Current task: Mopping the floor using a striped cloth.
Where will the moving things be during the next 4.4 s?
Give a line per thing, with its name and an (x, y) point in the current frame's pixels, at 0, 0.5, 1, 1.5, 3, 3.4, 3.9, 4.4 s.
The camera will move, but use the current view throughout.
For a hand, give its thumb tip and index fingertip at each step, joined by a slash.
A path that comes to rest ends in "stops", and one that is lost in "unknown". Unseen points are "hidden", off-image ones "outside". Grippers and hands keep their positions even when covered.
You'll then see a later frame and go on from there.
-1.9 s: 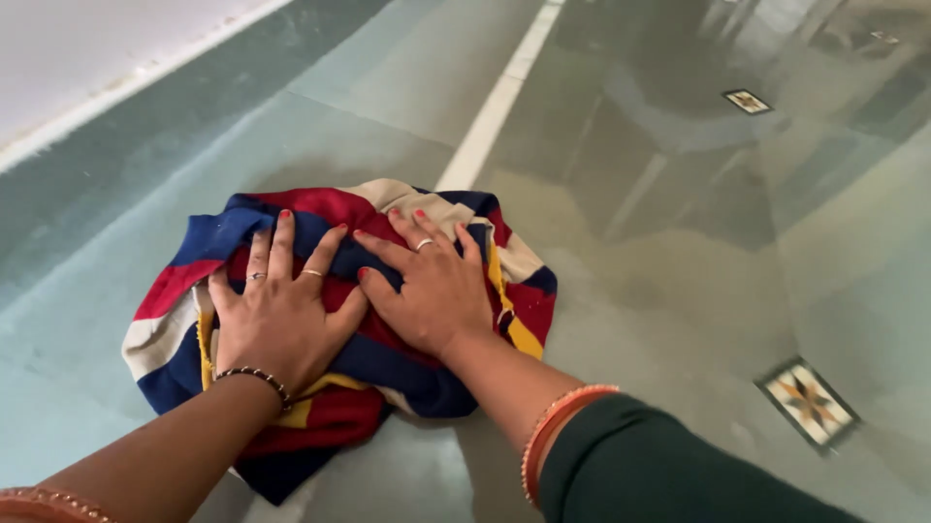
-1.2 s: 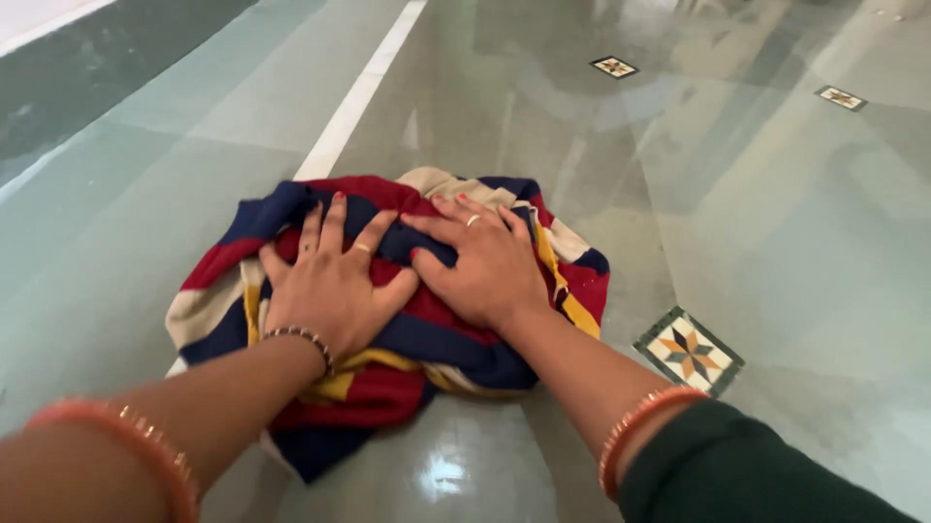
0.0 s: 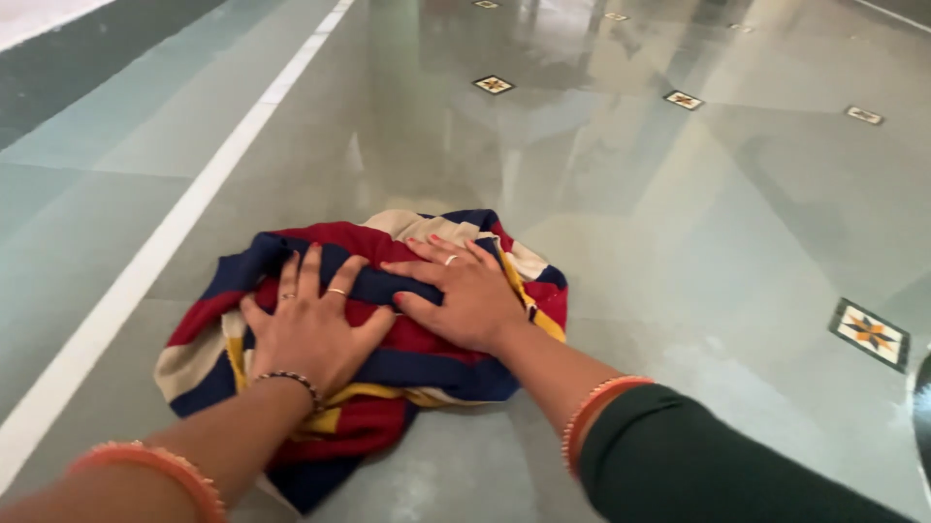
multicolored striped cloth: (364, 328) (376, 331) (381, 325) (389, 330) (384, 344) (389, 340) (371, 346) (376, 346)
left hand: (387, 313)/(351, 256) (383, 323)/(362, 258) (389, 311)/(373, 251) (390, 315)/(376, 256) (380, 328)/(354, 273) (384, 327)/(361, 271) (385, 330)/(354, 273) (398, 327)/(367, 269)
right hand: (397, 304)/(386, 269) (394, 315)/(390, 265) (397, 307)/(398, 261) (409, 303)/(402, 258) (399, 326)/(388, 283) (404, 324)/(392, 278) (403, 326)/(388, 283) (416, 328)/(403, 285)

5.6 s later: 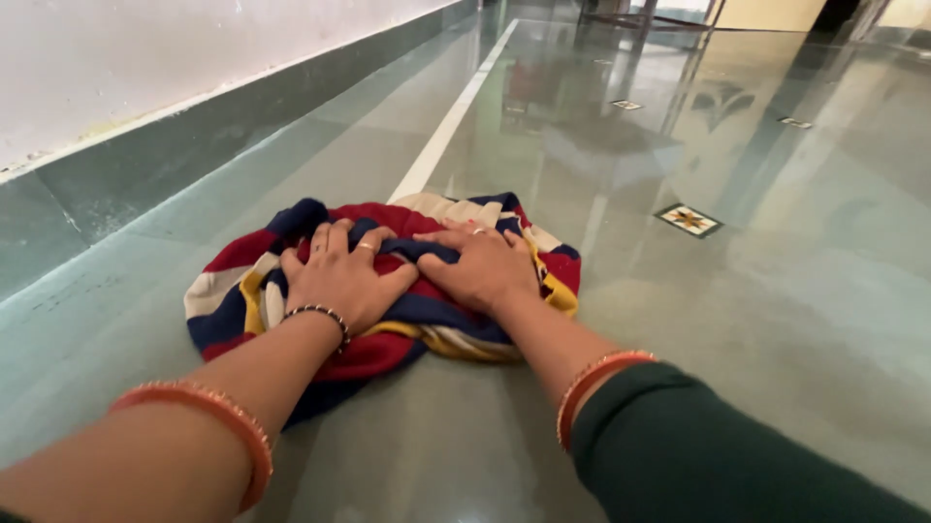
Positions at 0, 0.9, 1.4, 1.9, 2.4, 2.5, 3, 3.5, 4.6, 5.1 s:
multicolored striped cloth: (381, 291) (379, 293) (366, 291) (377, 292) (387, 296) (383, 294) (380, 285) (369, 271) (398, 246) (399, 254)
left hand: (413, 266)/(385, 228) (409, 275)/(391, 234) (404, 272)/(383, 234) (402, 276)/(381, 238) (408, 286)/(393, 243) (408, 289)/(393, 244) (401, 330)/(392, 275) (404, 287)/(392, 250) (408, 274)/(401, 242) (400, 291)/(400, 253)
right hand: (425, 261)/(421, 237) (420, 264)/(424, 238) (413, 266)/(426, 246) (413, 265)/(419, 242) (425, 269)/(429, 245) (425, 271)/(429, 247) (449, 307)/(429, 253) (435, 268)/(431, 236) (428, 253)/(452, 231) (432, 280)/(447, 248)

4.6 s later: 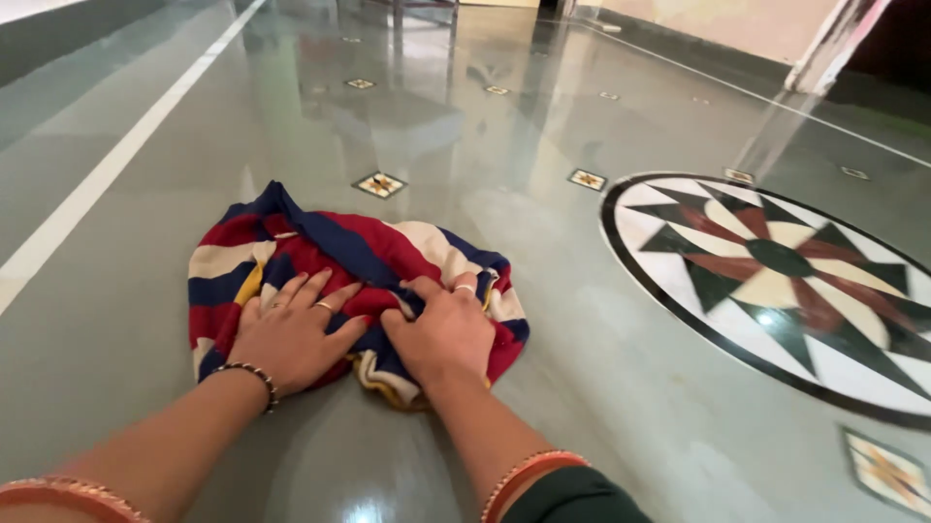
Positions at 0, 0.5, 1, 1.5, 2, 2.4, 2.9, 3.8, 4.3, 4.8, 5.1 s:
multicolored striped cloth: (352, 298) (353, 308) (381, 299) (364, 296) (389, 289) (371, 300) (358, 308) (357, 299) (345, 298) (351, 296) (359, 293)
left hand: (362, 326)/(349, 283) (355, 346)/(349, 298) (358, 359)/(333, 271) (362, 352)/(320, 277) (362, 355)/(337, 275) (362, 326)/(335, 266) (354, 326)/(331, 273) (363, 354)/(349, 275) (352, 338)/(348, 259) (356, 331)/(341, 263) (356, 329)/(340, 262)
right hand: (390, 314)/(411, 284) (396, 343)/(406, 301) (381, 353)/(365, 276) (403, 353)/(361, 308) (382, 325)/(370, 290) (374, 315)/(363, 285) (364, 319)/(360, 287) (380, 337)/(366, 296) (359, 328)/(359, 282) (355, 315)/(363, 279) (369, 317)/(371, 276)

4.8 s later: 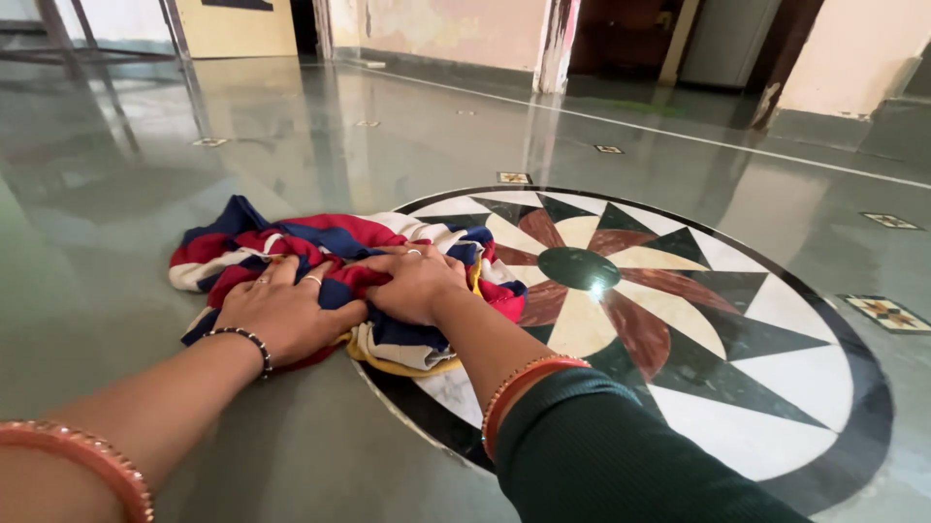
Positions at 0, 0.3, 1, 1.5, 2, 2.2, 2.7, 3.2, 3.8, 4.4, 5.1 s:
multicolored striped cloth: (346, 285) (351, 281) (360, 282) (359, 259) (354, 269) (355, 253) (378, 256) (372, 240) (372, 240) (372, 240) (334, 301)
left hand: (363, 312)/(321, 262) (362, 310)/(320, 262) (359, 312)/(327, 257) (340, 302)/(306, 244) (342, 307)/(296, 260) (349, 299)/(299, 258) (350, 306)/(302, 259) (306, 238)/(249, 176) outside (244, 151)/(253, 103) (326, 282)/(288, 236)
right hand: (359, 297)/(352, 268) (370, 298)/(356, 265) (372, 299)/(356, 265) (355, 290)/(330, 260) (353, 295)/(328, 268) (357, 292)/(334, 265) (368, 295)/(336, 268) (340, 231)/(284, 186) outside (314, 160)/(251, 79) (348, 316)/(301, 259)

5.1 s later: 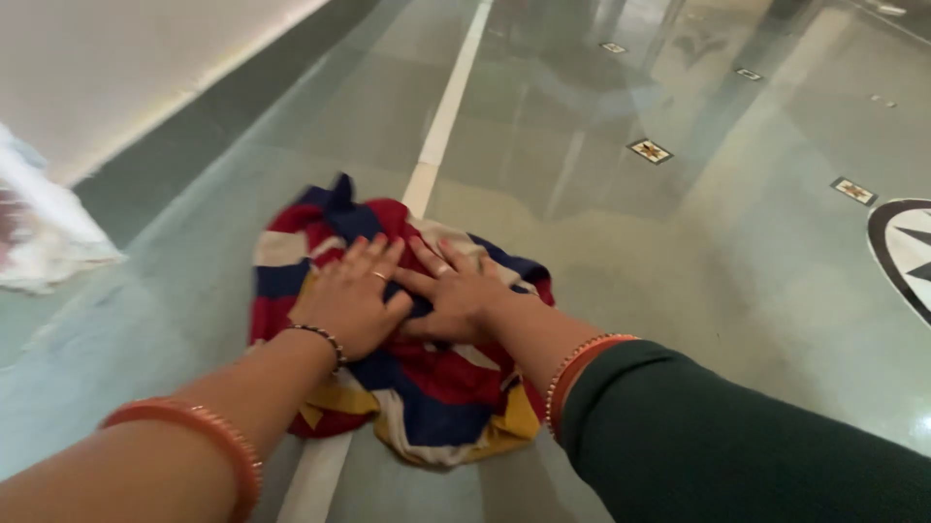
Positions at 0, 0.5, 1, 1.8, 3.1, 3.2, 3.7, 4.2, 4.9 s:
multicolored striped cloth: (396, 323) (404, 331) (392, 311) (431, 318) (378, 315) (388, 313) (402, 309) (387, 333) (388, 317)
left hand: (403, 299)/(393, 243) (409, 305)/(396, 241) (398, 279)/(377, 225) (405, 290)/(371, 241) (374, 290)/(331, 238) (377, 287)/(336, 234) (373, 294)/(340, 239) (359, 309)/(321, 257) (352, 292)/(311, 246)
right hand: (401, 343)/(392, 269) (402, 351)/(399, 277) (387, 317)/(404, 251) (414, 324)/(423, 255) (382, 334)/(378, 265) (381, 324)/(379, 258) (391, 325)/(379, 260) (383, 338)/(372, 276) (374, 331)/(366, 266)

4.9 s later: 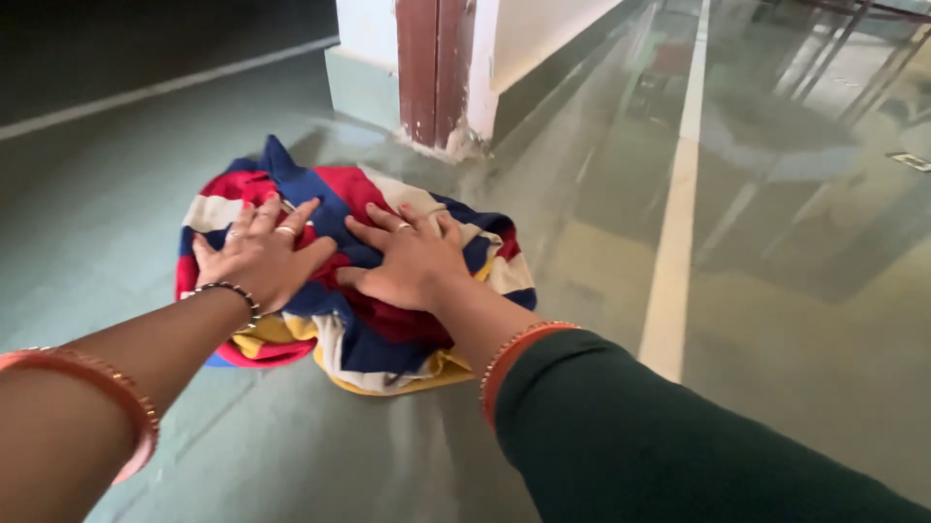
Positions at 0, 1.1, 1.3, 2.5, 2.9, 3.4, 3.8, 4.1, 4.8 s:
multicolored striped cloth: (352, 273) (328, 278) (330, 280) (347, 279) (344, 287) (332, 292) (335, 285) (338, 286) (320, 283)
left hand: (332, 247)/(307, 199) (345, 251)/(310, 208) (342, 254)/(311, 211) (343, 261)/(334, 213) (358, 267)/(349, 216) (348, 269)/(348, 219) (336, 265)/(343, 218) (333, 268)/(343, 225) (345, 271)/(349, 217)
right hand: (338, 286)/(351, 224) (355, 284)/(350, 238) (349, 286)/(347, 241) (355, 295)/(366, 248) (358, 302)/(374, 253) (345, 307)/(365, 260) (330, 298)/(356, 260) (338, 290)/(365, 252) (345, 304)/(358, 255)

